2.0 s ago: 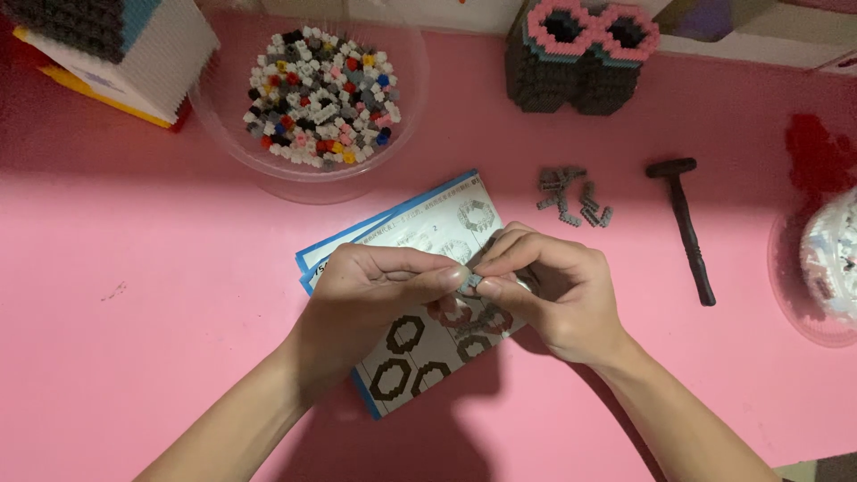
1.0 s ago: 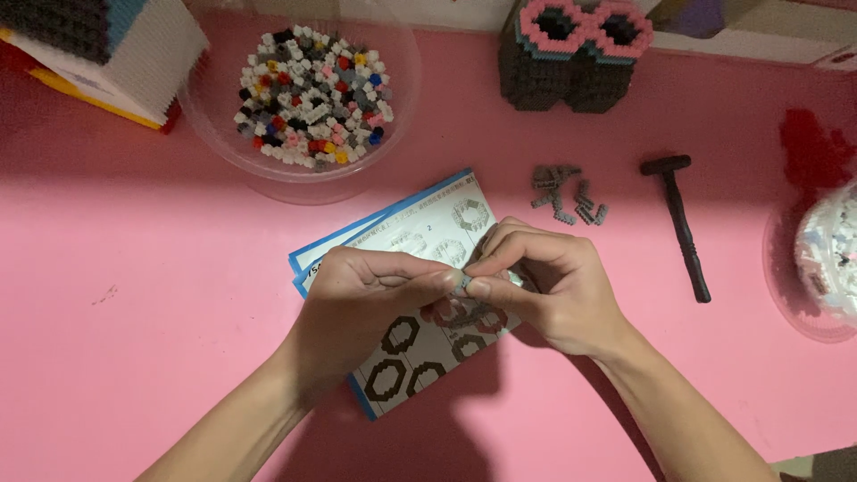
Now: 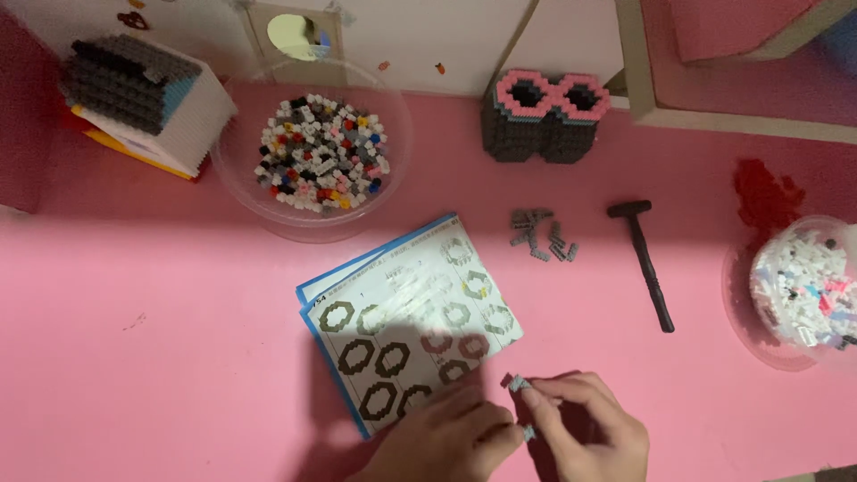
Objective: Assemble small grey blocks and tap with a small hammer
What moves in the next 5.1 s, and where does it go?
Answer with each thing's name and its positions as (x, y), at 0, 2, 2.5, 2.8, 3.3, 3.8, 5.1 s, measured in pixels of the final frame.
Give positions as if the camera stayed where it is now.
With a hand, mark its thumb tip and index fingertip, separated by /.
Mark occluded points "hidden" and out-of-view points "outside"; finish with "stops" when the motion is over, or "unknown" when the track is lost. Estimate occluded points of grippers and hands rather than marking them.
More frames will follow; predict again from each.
small black hammer: (644, 257) (618, 393) (681, 269) (659, 271) stops
left hand: (511, 443)/(510, 428) (522, 449)/(506, 414) (522, 454)/(509, 410) (522, 449)/(509, 411) (517, 452)/(512, 399) (505, 449)/(499, 425) (463, 395)/(486, 404)
right hand: (522, 390)/(527, 389) (661, 441)/(668, 461) (706, 322)/(706, 312) (681, 313)/(686, 303) (509, 390)/(515, 365) (512, 403)/(522, 393) (572, 216)/(569, 220)

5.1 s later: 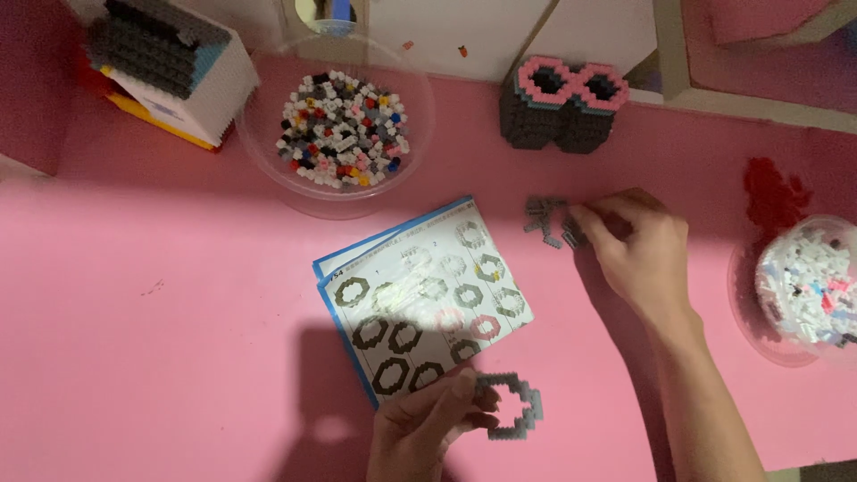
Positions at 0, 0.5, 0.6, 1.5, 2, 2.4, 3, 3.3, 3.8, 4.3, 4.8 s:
grey curved block assembly: (520, 404) (503, 372) (504, 369) (513, 386) (531, 385) (533, 398) (557, 426) (562, 417) (549, 412) (528, 414) (515, 390)
left hand: (467, 381)/(488, 391) (458, 353)/(479, 352) (461, 352)/(481, 347) (494, 369)/(520, 366) (497, 382)/(526, 364) (514, 409)/(503, 364) (473, 375)/(487, 366) (481, 384)/(502, 366) (485, 390)/(487, 383) (464, 369)/(490, 360) (488, 358)/(494, 366)
right hand: (580, 210)/(577, 215) (595, 229)/(596, 237) (596, 261)/(591, 288) (487, 395)/(503, 361) (508, 380)/(507, 355) (517, 389)/(502, 368) (560, 422)/(553, 400) (570, 411)/(562, 385) (551, 415)/(542, 403) (539, 391)/(525, 375) (520, 366)/(512, 367)

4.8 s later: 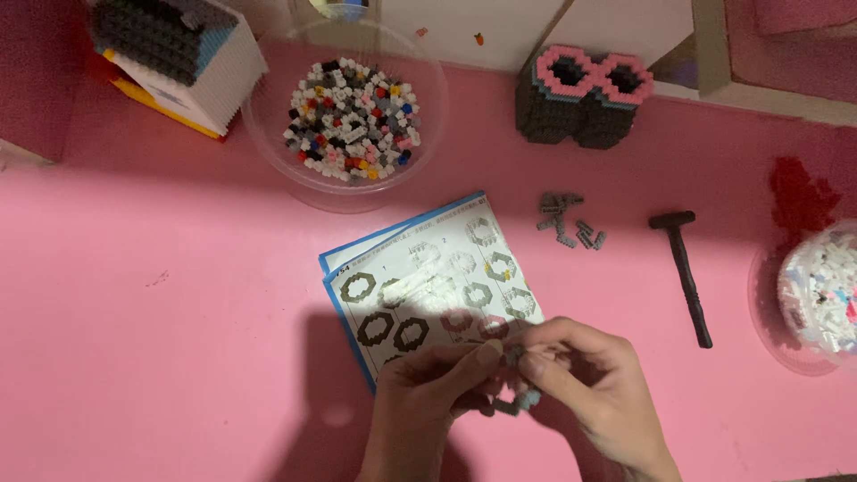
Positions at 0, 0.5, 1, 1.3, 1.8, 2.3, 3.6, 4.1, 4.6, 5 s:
grey curved block assembly: (520, 384) (530, 354) (512, 344) (501, 347) (500, 349) (501, 348) (488, 341) (487, 343) (493, 351) (500, 403)
left hand: (493, 352)/(499, 360) (509, 329)/(515, 327) (485, 319)/(500, 311) (478, 325)/(481, 312) (478, 325)/(479, 320) (478, 323)/(482, 316) (467, 319)/(468, 315) (468, 325)/(469, 322) (474, 334)/(465, 327) (489, 384)/(481, 376)
right hand: (525, 360)/(518, 361) (534, 327)/(520, 324) (517, 324)/(507, 317) (508, 328)/(499, 322) (508, 327)/(495, 324) (509, 329)/(497, 323) (491, 323)/(483, 320) (491, 324)/(481, 322) (495, 331)/(490, 328) (500, 383)/(501, 381)

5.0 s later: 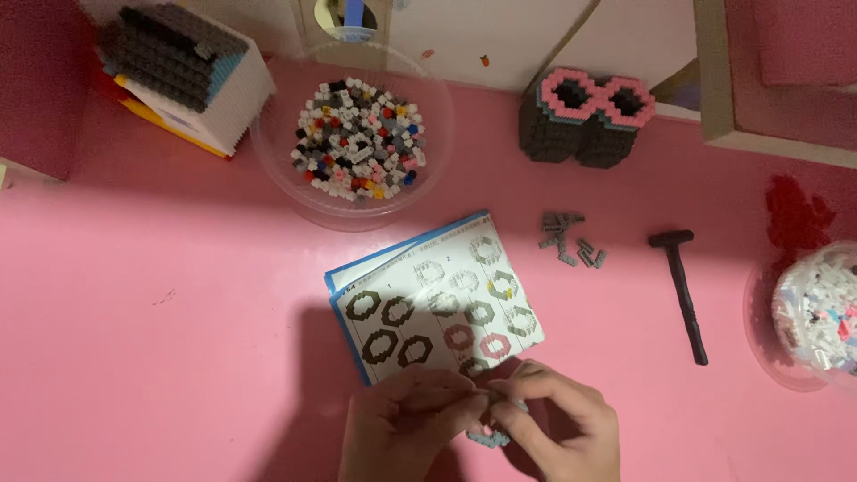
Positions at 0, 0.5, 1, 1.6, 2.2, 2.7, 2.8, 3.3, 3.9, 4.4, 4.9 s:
grey curved block assembly: (495, 423) (505, 417) (515, 417) (523, 414) (521, 417) (520, 408) (530, 411) (517, 401) (535, 374) (536, 366) (537, 375)
left hand: (484, 402)/(477, 394) (483, 403)/(478, 400) (491, 407)/(484, 393) (500, 408)/(482, 386) (504, 408)/(475, 373) (492, 403)/(475, 390) (492, 403)/(468, 388) (468, 389)/(446, 391) (493, 361)/(479, 364) (513, 381)/(511, 369) (526, 398)/(525, 404)
right hand: (496, 403)/(496, 401) (492, 413)/(495, 405) (504, 420)/(503, 401) (508, 413)/(508, 393) (512, 409)/(508, 398) (514, 389)/(505, 386) (540, 343)/(526, 346) (554, 237)/(552, 228) (556, 384)/(549, 378) (534, 385)/(527, 377) (520, 396)/(529, 384)

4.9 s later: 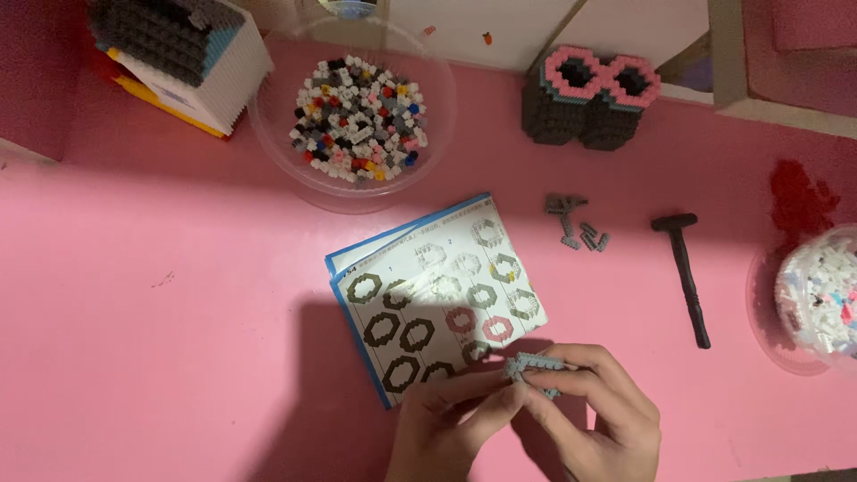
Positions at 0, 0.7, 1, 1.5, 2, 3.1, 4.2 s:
grey curved block assembly: (536, 370) (536, 354) (559, 366) (563, 385) (548, 390) (533, 396) (534, 414)
left hand: (524, 392)/(523, 398) (522, 383)/(531, 380) (520, 378)/(520, 358) (506, 384)/(502, 364) (506, 382)/(500, 371) (506, 381)/(512, 399) (507, 379)/(504, 419)
right hand: (518, 390)/(527, 378) (526, 363)/(526, 361) (547, 370)/(554, 367) (553, 380)/(591, 370) (546, 380)/(545, 365) (524, 395)/(520, 391) (525, 389)/(522, 399)

